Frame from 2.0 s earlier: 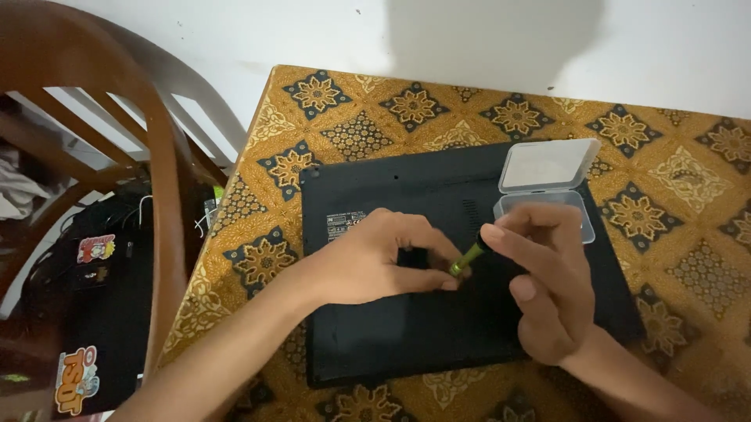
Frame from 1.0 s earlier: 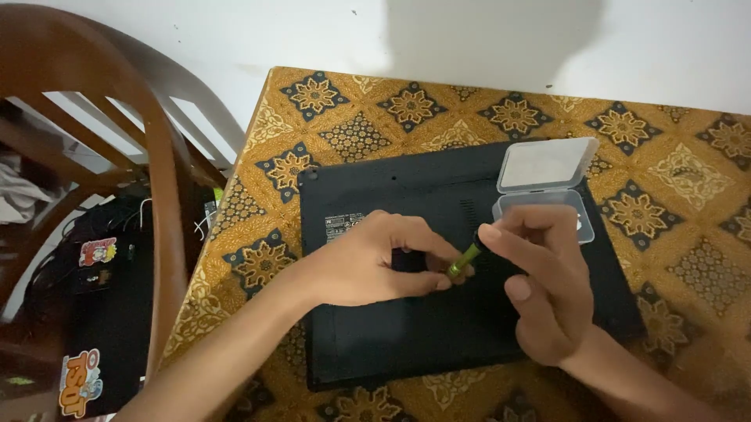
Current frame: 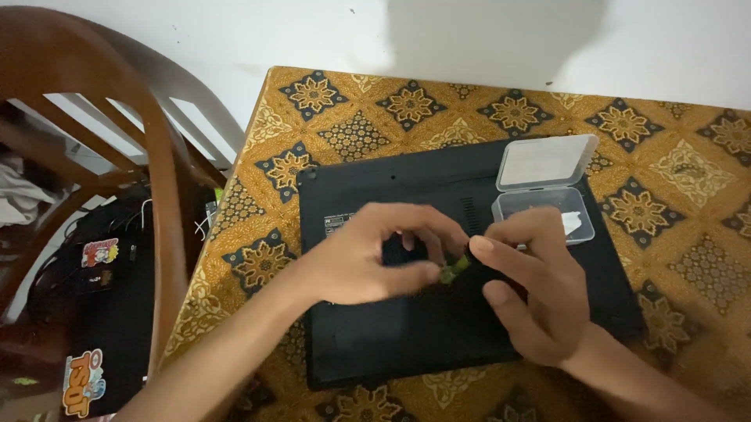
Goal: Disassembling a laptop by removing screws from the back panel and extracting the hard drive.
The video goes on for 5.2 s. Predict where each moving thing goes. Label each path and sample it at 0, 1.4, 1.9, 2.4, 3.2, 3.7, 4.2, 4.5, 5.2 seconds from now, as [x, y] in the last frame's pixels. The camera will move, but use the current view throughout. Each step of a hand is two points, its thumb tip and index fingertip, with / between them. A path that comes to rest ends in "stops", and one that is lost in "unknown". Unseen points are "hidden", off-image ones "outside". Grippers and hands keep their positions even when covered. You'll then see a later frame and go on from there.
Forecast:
green precision screwdriver: [459, 266] [594, 162] [599, 148] [603, 160] [609, 174] [359, 248] [356, 256] [363, 256] [363, 263]
left hand: [437, 265]/[463, 242] [394, 194]/[404, 199] [394, 194]/[403, 200] [396, 194]/[406, 201] [392, 188]/[401, 199] [324, 156]/[330, 171] [327, 155]/[331, 171] stops
right hand: [492, 287]/[482, 242] [566, 181]/[638, 119] [570, 171]/[567, 145] [555, 201]/[574, 134] [552, 199]/[577, 130] [347, 252]/[342, 215] [346, 267]/[347, 212] [350, 271]/[357, 210] [350, 279]/[358, 222]

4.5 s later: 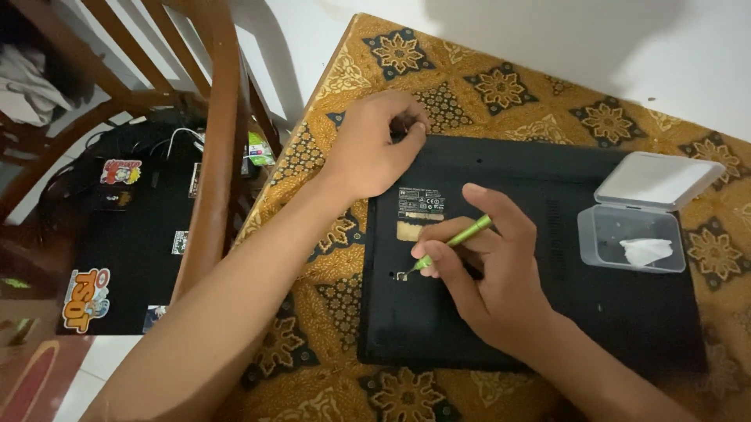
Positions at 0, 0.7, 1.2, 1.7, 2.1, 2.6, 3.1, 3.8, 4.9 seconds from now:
green precision screwdriver: [456, 239] [461, 247] [460, 252] [422, 267] [425, 265] [421, 272] [424, 264] [428, 256] [581, 180]
right hand: [436, 252]/[462, 189] [437, 260]/[471, 202] [434, 264]/[461, 210] [403, 287]/[416, 240] [413, 282]/[432, 238] [429, 283]/[425, 252] [420, 278]/[427, 244] [420, 276]/[424, 233] [553, 208]/[566, 178]

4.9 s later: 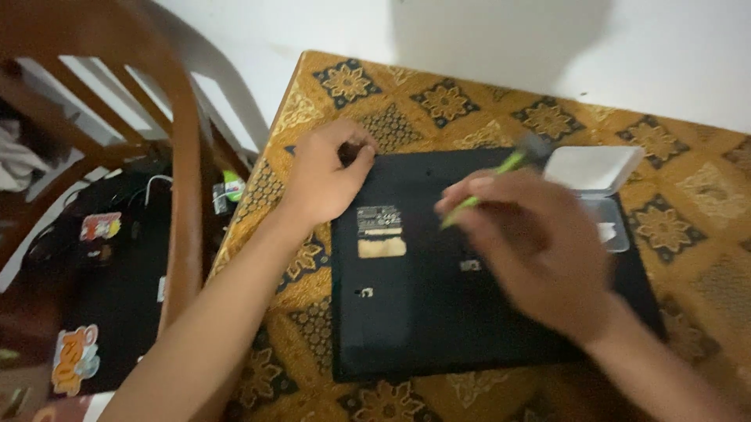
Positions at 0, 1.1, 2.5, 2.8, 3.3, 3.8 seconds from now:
green precision screwdriver: [487, 184] [653, 121] [365, 288] [343, 298] [369, 274] [574, 235]
black plastic drive bay cover: [411, 328] [411, 328] [399, 347] [399, 352] [422, 344] [545, 373]
right hand: [471, 211]/[473, 184] [610, 192]/[603, 115] [376, 299]/[357, 323] [350, 310]/[374, 324] [376, 296]/[405, 295] [533, 252]/[511, 274]

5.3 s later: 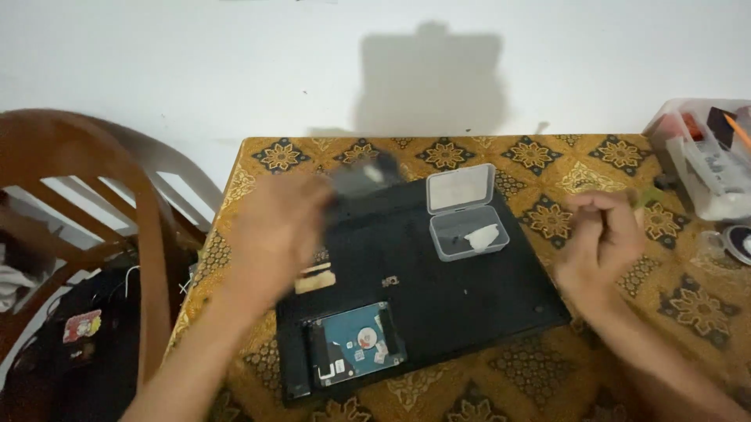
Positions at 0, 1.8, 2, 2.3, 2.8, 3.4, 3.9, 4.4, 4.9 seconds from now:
green precision screwdriver: [643, 199] [598, 189] [493, 340] [421, 374] [429, 385] [428, 380] [429, 383] [426, 383] [422, 389]
black plastic drive bay cover: [360, 182] [306, 145] stops
left hand: [309, 199]/[329, 196] [351, 368]/[370, 326] [362, 390]/[386, 351] [356, 379]/[378, 335] [358, 371]/[378, 334] [364, 388]/[385, 335] [369, 388]/[392, 316] [372, 383]/[391, 322] [377, 395]/[388, 335]
right hand: [589, 207]/[564, 206] [557, 208]/[538, 205] [449, 323]/[510, 352] [406, 388]/[393, 359] [430, 374]/[398, 344] [425, 371]/[399, 340] [408, 386]/[405, 361] [412, 391]/[405, 371] [410, 397]/[405, 383]

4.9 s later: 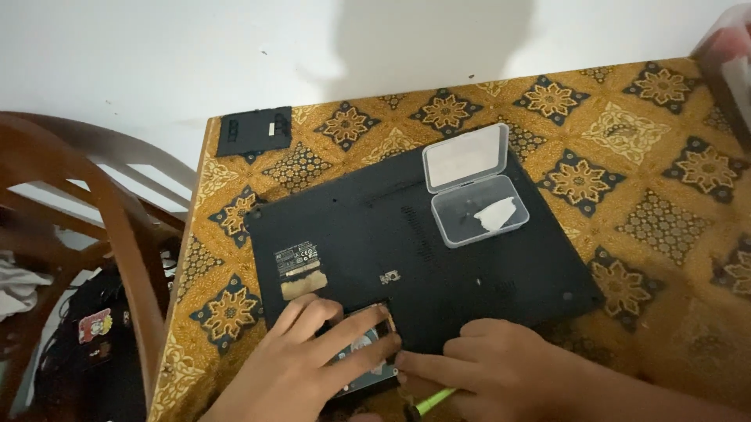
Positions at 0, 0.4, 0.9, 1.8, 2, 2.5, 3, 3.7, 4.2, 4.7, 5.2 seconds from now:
green precision screwdriver: [437, 399] [460, 386] [519, 280] [517, 271] [518, 271] [510, 275] [505, 274] stops
2.5-inch hard drive with blue circuit board: [357, 353] [356, 346] [364, 355] [288, 360] [204, 246] [248, 111] [253, 124] stops
left hand: [386, 412]/[393, 341] [391, 418]/[409, 354] [405, 413]/[402, 374] [319, 380]/[319, 312] [253, 265]/[182, 177] [264, 144]/[275, 94] [264, 154]/[275, 100] [269, 153]/[272, 103] [243, 148]/[265, 101] [239, 138]/[218, 90] [247, 135]/[222, 92]
right hand: [424, 412]/[418, 389] [431, 386]/[473, 382] [467, 323]/[474, 335] [471, 315]/[471, 325] [473, 314]/[470, 328] [466, 317]/[459, 326] [458, 318]/[455, 325] [456, 314]/[455, 321] stops

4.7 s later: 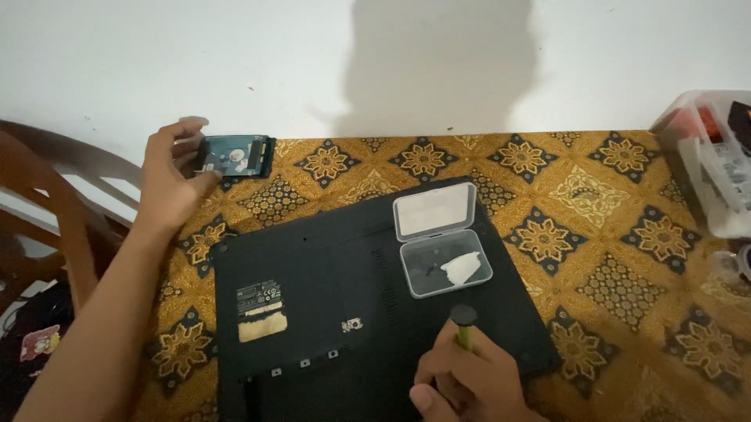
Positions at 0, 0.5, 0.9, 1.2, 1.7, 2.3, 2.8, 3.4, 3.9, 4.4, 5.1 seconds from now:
green precision screwdriver: [464, 338] [464, 339] [463, 337] [459, 339] [461, 339] [458, 330] [466, 321] [481, 300] [516, 236] [401, 251] [400, 244]
clear plastic box with hinged lid: [442, 245] [442, 245] [442, 245] [442, 245] [442, 245] [442, 245] [442, 245] [442, 245] [443, 248] [349, 258] [272, 283]
left hand: [219, 171]/[203, 124] [227, 170]/[206, 127] [253, 168]/[207, 134] [269, 178]/[206, 136] [268, 177]/[216, 138] [239, 160]/[193, 143] [339, 280]/[324, 233] [344, 294]/[325, 235] [299, 261]/[307, 233] [201, 229]/[226, 217] [201, 218]/[228, 224]
right hand: [413, 378]/[412, 379] [416, 382]/[413, 382] [414, 382]/[412, 386] [410, 383]/[411, 388] [414, 381]/[411, 386] [412, 378]/[412, 387] [422, 368]/[421, 380] [484, 321]/[477, 286] [478, 246]/[501, 249] [376, 276]/[392, 272] [388, 226]/[369, 252]

